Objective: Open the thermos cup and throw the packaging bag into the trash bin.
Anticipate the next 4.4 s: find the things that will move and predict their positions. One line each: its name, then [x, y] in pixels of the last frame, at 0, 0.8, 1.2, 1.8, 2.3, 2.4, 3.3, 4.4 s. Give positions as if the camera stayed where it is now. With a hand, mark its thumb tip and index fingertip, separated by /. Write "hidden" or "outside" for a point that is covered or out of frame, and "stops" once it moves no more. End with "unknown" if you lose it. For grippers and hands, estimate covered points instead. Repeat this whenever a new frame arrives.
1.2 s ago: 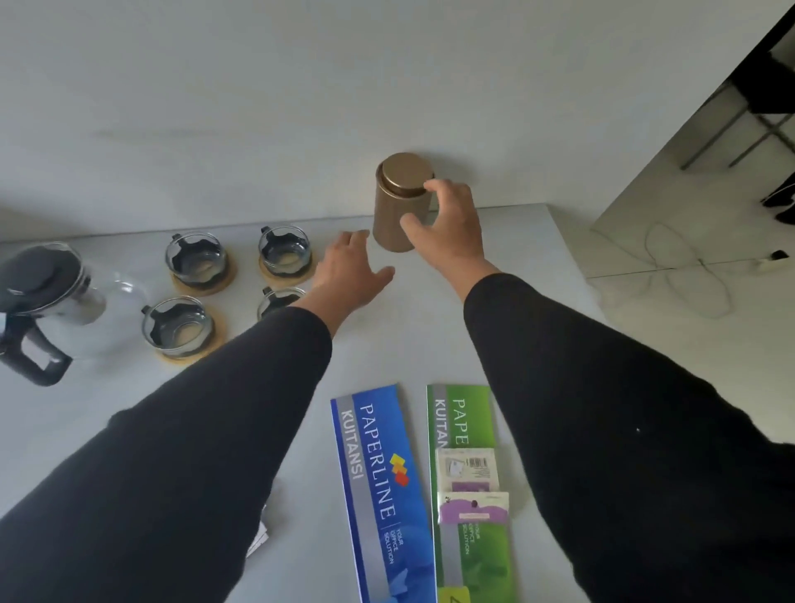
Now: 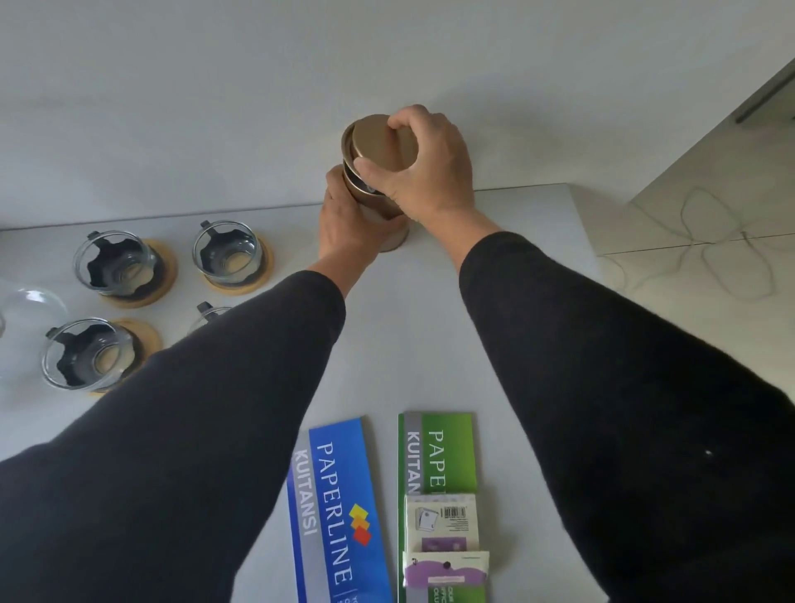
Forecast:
bronze thermos lid: [378, 145] [376, 307] [383, 310] stops
silver foil packaging bags: outside outside outside outside [140, 503] [146, 502] [127, 499] outside
left hand: [411, 212]/[352, 173] [328, 320]/[332, 274] [320, 324]/[322, 288] outside outside outside outside outside
right hand: [356, 161]/[391, 130] [359, 322]/[392, 273] [377, 327]/[400, 273] [130, 570]/[201, 504] outside/[138, 529] outside/[133, 532] outside/[90, 567] outside

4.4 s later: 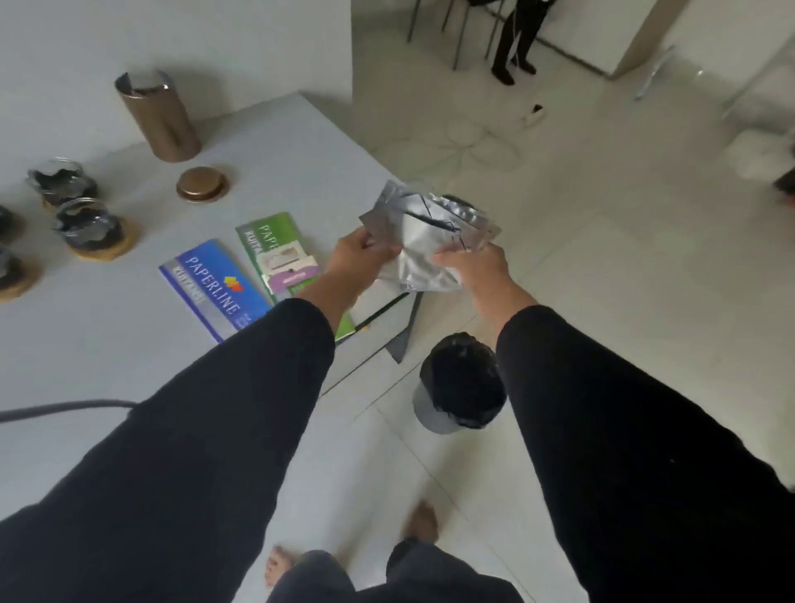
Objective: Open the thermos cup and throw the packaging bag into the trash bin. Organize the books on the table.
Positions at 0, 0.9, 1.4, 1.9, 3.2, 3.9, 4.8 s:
silver foil packaging bags: [429, 234] [465, 372] [449, 398] [449, 398] hidden hidden hidden
green Paperline receipt book: [291, 274] [291, 274] [291, 274] [291, 274] [303, 284] [247, 311] [247, 282]
small white and purple packets: [287, 267] [287, 267] [287, 267] [287, 267] [288, 264] [228, 292] [236, 253]
left hand: [399, 250]/[392, 243] [460, 365]/[454, 360] [481, 336]/[475, 337] [410, 266]/[405, 262] [276, 275]/[272, 290] [225, 309]/[211, 318] [222, 263]/[205, 260]
right hand: [433, 260]/[442, 255] [510, 386]/[500, 362] [536, 347]/[522, 328] [470, 257]/[458, 241] [294, 260]/[317, 264] [243, 292]/[254, 289] [241, 251]/[265, 244]

